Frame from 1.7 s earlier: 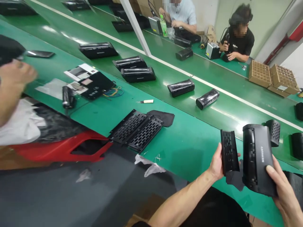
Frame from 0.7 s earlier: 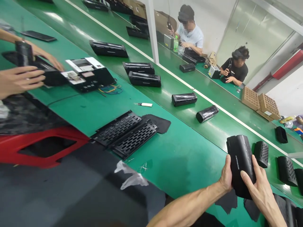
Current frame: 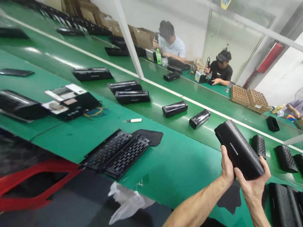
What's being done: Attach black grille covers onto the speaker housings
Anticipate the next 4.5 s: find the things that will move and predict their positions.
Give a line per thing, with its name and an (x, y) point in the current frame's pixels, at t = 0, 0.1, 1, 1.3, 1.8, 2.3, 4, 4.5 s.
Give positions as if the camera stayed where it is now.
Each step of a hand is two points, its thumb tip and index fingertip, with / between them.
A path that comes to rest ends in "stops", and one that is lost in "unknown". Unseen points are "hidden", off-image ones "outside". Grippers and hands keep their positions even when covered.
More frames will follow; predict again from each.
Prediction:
black speaker housing: (239, 150) (247, 153) (254, 159) (246, 157) (235, 159) (238, 164) (230, 191) (237, 168)
black perforated grille cover: hidden hidden hidden hidden (234, 162) (242, 166) (231, 189) (237, 167)
right hand: (237, 171)/(266, 161) (247, 171)/(271, 160) (277, 182)/(284, 159) (273, 174)/(270, 157) (260, 161)/(250, 163) (248, 169)/(240, 166) (244, 186)/(240, 189) unknown

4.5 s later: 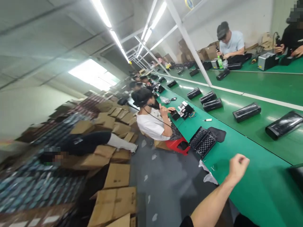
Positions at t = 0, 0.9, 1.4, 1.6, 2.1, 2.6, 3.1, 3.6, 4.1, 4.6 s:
black perforated grille cover: hidden (206, 139) (268, 182) (284, 193) (290, 183) (290, 183) (290, 183) (290, 183) (290, 183) (285, 183)
black mesh fabric sheet: hidden outside outside outside outside (292, 199) (286, 204) (290, 208) (291, 207) (281, 197)
left hand: (244, 158)/(244, 159) (203, 139)/(201, 139) (260, 169)/(261, 170) (282, 181)/(282, 180) (298, 199)/(291, 197) (279, 185)/(272, 186) (291, 197)/(289, 198) (290, 193)/(287, 195) (280, 182)/(272, 188) (271, 183)/(266, 184)

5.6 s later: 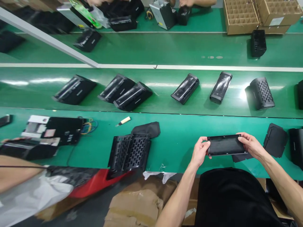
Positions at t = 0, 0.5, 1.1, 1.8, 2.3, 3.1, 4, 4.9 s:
black perforated grille cover: (226, 145) (233, 152) (236, 155) (235, 154) (235, 154) (235, 152) (234, 152) (232, 151)
black mesh fabric sheet: (226, 146) (232, 151) (234, 154) (234, 153) (234, 153) (234, 153) (234, 153) (231, 152)
left hand: (211, 141)/(208, 141) (216, 147)/(211, 144) (217, 151)/(213, 142) (216, 152)/(212, 141) (215, 151)/(212, 141) (212, 149)/(212, 140) (214, 150)/(212, 139) (211, 147)/(212, 139)
right hand: (237, 137)/(236, 137) (245, 143)/(243, 139) (251, 146)/(249, 141) (251, 145)/(249, 141) (251, 144)/(250, 141) (255, 143)/(249, 138) (253, 144)/(248, 140) (250, 143)/(245, 138)

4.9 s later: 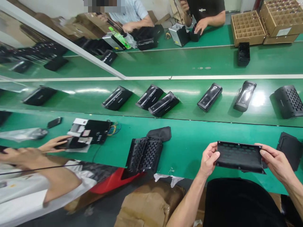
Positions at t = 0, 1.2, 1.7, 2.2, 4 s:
black speaker housing: (245, 96) (245, 96) (245, 96) (245, 96) (283, 138)
black perforated grille cover: (240, 157) (238, 156) (237, 154) (237, 149) (222, 156)
black mesh fabric sheet: (240, 158) (238, 157) (237, 156) (237, 151) (222, 157)
left hand: (219, 153)/(220, 144) (218, 149)/(218, 142) (218, 147)/(219, 140) (201, 146)/(217, 135) (203, 142)/(231, 143)
right hand: (259, 151)/(254, 146) (259, 151)/(254, 146) (259, 150)/(254, 145) (260, 145)/(254, 143) (296, 134)/(268, 124)

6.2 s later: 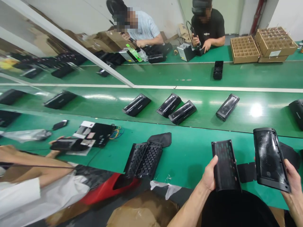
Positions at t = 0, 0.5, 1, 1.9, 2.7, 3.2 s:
black speaker housing: (271, 159) (260, 164) (250, 153) (245, 138) (259, 161) (253, 148)
black perforated grille cover: (226, 166) (233, 150) (241, 145) hidden (250, 159) (264, 161)
black mesh fabric sheet: (226, 167) (231, 155) hidden hidden hidden hidden
left hand: (216, 155)/(230, 158) (217, 143)/(239, 143) (223, 144)/(252, 137) (224, 136)/(242, 130) (229, 165)/(230, 130) (227, 165)/(227, 135)
right hand: (281, 160)/(274, 159) (260, 158)/(265, 133) (245, 153)/(253, 125) (250, 170)/(278, 151) (288, 184)/(287, 153) (257, 173)/(263, 145)

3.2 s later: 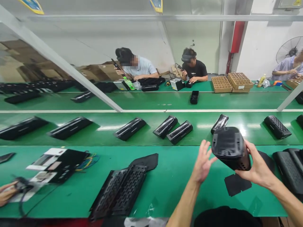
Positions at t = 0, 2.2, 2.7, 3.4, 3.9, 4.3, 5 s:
black speaker housing: (231, 149) hidden hidden (254, 122) stops
black perforated grille cover: (243, 163) hidden hidden (256, 121) stops
black perforated grille cover: hidden hidden (124, 198) (207, 166) (210, 165) stops
black mesh fabric sheet: (237, 183) (237, 183) (237, 183) (237, 183) (243, 180) (245, 178) (241, 172)
left hand: (211, 159)/(211, 141) (216, 175)/(216, 176) (121, 199)/(118, 200) (200, 159)/(200, 161) (235, 181)/(233, 189) (231, 183)/(232, 190) (237, 183)/(233, 175)

